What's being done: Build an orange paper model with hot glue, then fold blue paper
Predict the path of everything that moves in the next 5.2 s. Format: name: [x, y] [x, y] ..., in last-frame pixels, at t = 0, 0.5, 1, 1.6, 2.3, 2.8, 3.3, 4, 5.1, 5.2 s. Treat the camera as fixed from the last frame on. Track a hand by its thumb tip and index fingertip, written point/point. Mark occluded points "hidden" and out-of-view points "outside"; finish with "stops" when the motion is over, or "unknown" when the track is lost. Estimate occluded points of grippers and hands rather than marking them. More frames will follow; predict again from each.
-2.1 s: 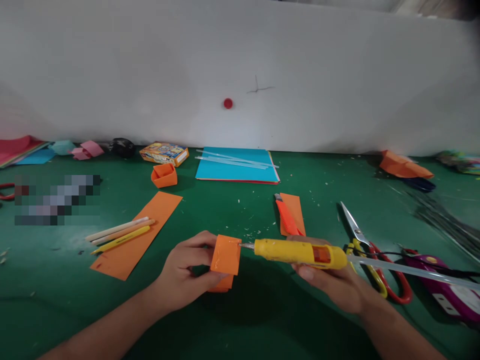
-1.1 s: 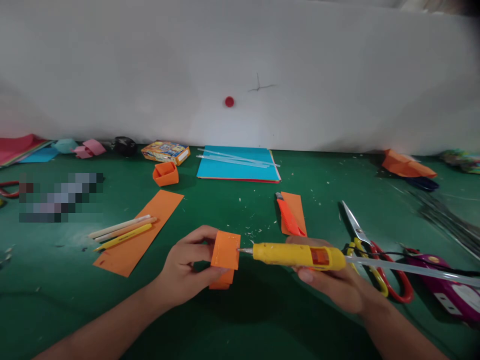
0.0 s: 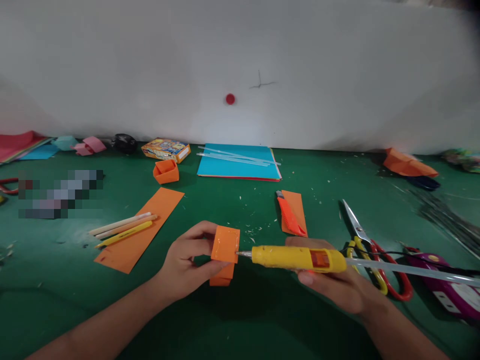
yellow hot glue gun: [298, 258] [298, 260] [298, 263] [298, 262] [295, 264] [294, 263] [293, 263] [292, 262] [297, 268] [297, 269]
left hand: [229, 257]/[229, 259] [228, 256]/[227, 261] [227, 256]/[224, 262] [229, 259]/[230, 261] [233, 261]/[231, 264] [233, 262]/[230, 266] [232, 263]/[232, 266] [232, 265]/[236, 268] stops

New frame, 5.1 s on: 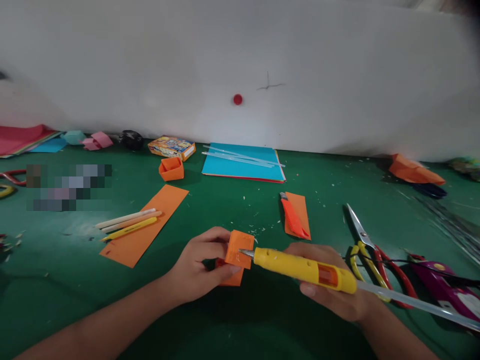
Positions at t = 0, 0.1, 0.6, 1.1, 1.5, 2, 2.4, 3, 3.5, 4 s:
left hand: [239, 266]/[239, 267] [239, 265]/[240, 267] [239, 264]/[240, 266] [240, 265]/[240, 267] [239, 265]/[240, 268] [240, 267]/[238, 272] [240, 269]/[232, 278] [241, 270]/[233, 279] [241, 270]/[236, 276] [243, 273]/[237, 279]
right hand: [302, 287]/[286, 271] [302, 288]/[287, 273] [296, 290]/[291, 282] [297, 285]/[295, 282] [299, 280]/[301, 283] [300, 280]/[300, 284] [301, 280]/[302, 283] [301, 282]/[304, 283] [304, 282]/[299, 277] [303, 282]/[300, 277]

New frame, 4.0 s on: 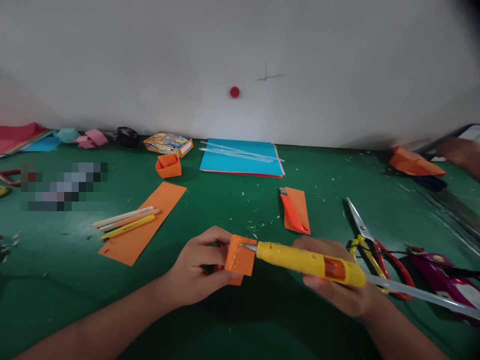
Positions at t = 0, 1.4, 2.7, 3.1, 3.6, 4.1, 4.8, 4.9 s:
left hand: [241, 269]/[236, 276] [239, 268]/[231, 274] [238, 266]/[231, 271] [238, 265]/[232, 270] [236, 264]/[233, 269] [236, 262]/[233, 268] stops

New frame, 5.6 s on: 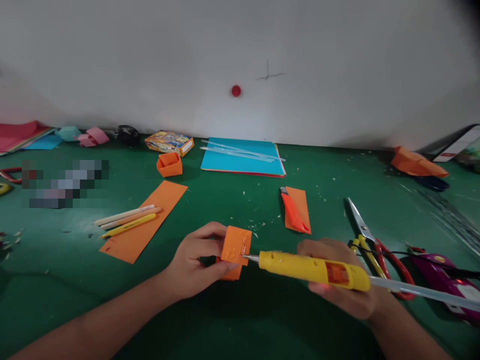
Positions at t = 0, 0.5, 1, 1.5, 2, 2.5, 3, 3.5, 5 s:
right hand: [311, 284]/[308, 280] [307, 283]/[306, 279] [306, 281]/[302, 276] [305, 284]/[290, 260] [305, 282]/[295, 271] [302, 279]/[296, 270] [304, 278]/[300, 272] [301, 278]/[300, 272] [306, 279]/[304, 274]

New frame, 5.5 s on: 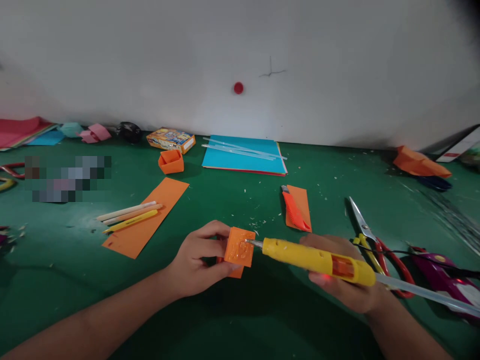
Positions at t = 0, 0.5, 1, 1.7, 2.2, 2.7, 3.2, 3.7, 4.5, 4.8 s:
yellow hot glue gun: [317, 260] [316, 268] [313, 271] [312, 273] [312, 269] [312, 264] stops
right hand: [308, 275]/[308, 272] [312, 285]/[306, 275] [307, 287]/[302, 277] [310, 292]/[293, 271] [309, 286]/[296, 270] [307, 282]/[296, 268] [309, 283]/[297, 268] [310, 284]/[299, 270] [311, 282]/[302, 274] [312, 282]/[304, 276]

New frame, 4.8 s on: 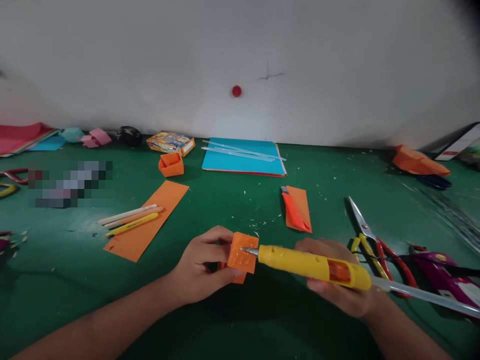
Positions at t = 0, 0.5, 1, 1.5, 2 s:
right hand: [311, 282]/[304, 277] [311, 278]/[306, 275] [313, 279]/[296, 261] [313, 278]/[295, 252] [307, 277]/[292, 251]

